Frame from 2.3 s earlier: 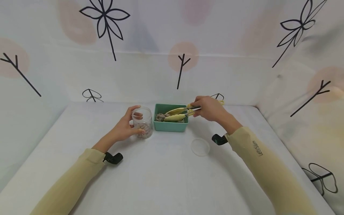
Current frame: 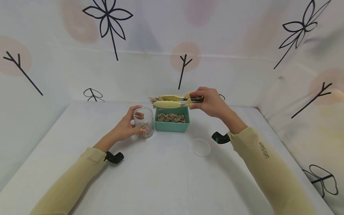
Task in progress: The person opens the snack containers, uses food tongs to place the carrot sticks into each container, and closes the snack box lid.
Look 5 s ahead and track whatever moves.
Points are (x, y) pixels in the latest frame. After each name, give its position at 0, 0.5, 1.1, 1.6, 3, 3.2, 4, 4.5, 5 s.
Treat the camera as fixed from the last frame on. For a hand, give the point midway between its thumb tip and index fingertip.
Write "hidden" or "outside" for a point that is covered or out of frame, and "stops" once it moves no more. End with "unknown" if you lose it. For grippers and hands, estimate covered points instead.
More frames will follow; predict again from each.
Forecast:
yellow food tongs: (184, 102) (168, 105) (169, 108) (170, 108) (188, 108) (192, 110) (188, 112) stops
bunch of brownish snack sticks: (155, 100) (139, 104) (141, 108) (142, 109) hidden hidden hidden hidden hidden
right hand: (194, 103) (179, 107) (179, 110) (180, 109) (197, 109) (201, 111) (195, 112) (193, 114) (192, 114)

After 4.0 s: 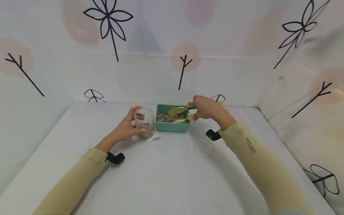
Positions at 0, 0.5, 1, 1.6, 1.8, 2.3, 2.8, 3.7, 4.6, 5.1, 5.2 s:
yellow food tongs: (189, 112) (187, 113) (187, 112) (185, 112) (186, 112) (187, 111) (191, 106) (169, 104) (173, 106) (176, 103) (178, 102)
bunch of brownish snack sticks: hidden hidden hidden hidden (162, 118) (162, 117) (166, 109) (141, 109) hidden hidden hidden
right hand: (196, 112) (193, 114) (192, 114) (191, 113) (191, 113) (195, 110) (200, 106) (178, 103) (181, 106) (183, 103) (185, 102)

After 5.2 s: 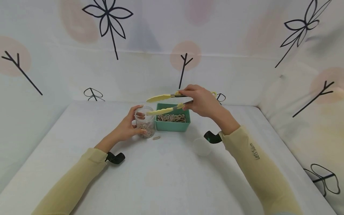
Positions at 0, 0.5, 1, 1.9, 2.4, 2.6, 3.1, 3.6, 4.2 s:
yellow food tongs: (179, 101) (182, 97) (180, 97) (190, 108) (187, 109) (189, 107) (193, 102) (195, 101) (191, 109)
right hand: (185, 102) (188, 98) (186, 97) (195, 109) (192, 110) (194, 108) (199, 103) (199, 103) (197, 111)

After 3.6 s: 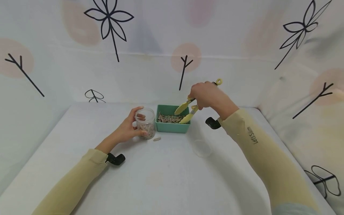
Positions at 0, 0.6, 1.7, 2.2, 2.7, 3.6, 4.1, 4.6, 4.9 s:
yellow food tongs: (195, 102) (191, 110) (185, 113) (190, 109) (193, 106) (182, 101) (170, 107) stops
bunch of brownish snack sticks: hidden hidden (164, 118) (167, 115) (170, 109) (156, 101) (144, 108) stops
right hand: (199, 104) (197, 112) (192, 115) (197, 110) (202, 107) (191, 101) (179, 107) stops

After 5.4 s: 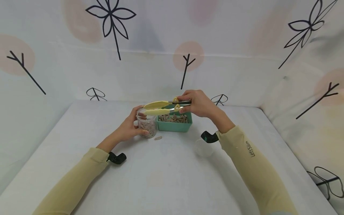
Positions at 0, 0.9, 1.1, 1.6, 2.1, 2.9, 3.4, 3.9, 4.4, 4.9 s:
yellow food tongs: (174, 106) (200, 108) (195, 110) (189, 112) (185, 112) (186, 112) (191, 110) (195, 107) (189, 102) (174, 104)
bunch of brownish snack sticks: hidden hidden hidden hidden hidden (163, 116) (166, 112) (169, 110) (161, 104) (146, 110)
right hand: (183, 105) (206, 109) (202, 111) (195, 113) (191, 113) (193, 112) (200, 110) (205, 108) (199, 102) (184, 104)

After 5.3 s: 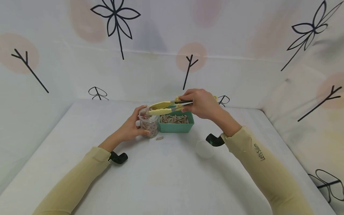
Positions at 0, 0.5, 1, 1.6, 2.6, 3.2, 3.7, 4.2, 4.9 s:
yellow food tongs: (177, 105) (179, 102) (181, 97) (197, 105) (201, 108) (194, 111) (192, 113) (189, 114) (189, 114)
right hand: (185, 105) (186, 103) (185, 98) (203, 106) (207, 110) (201, 113) (198, 114) (194, 115) (198, 114)

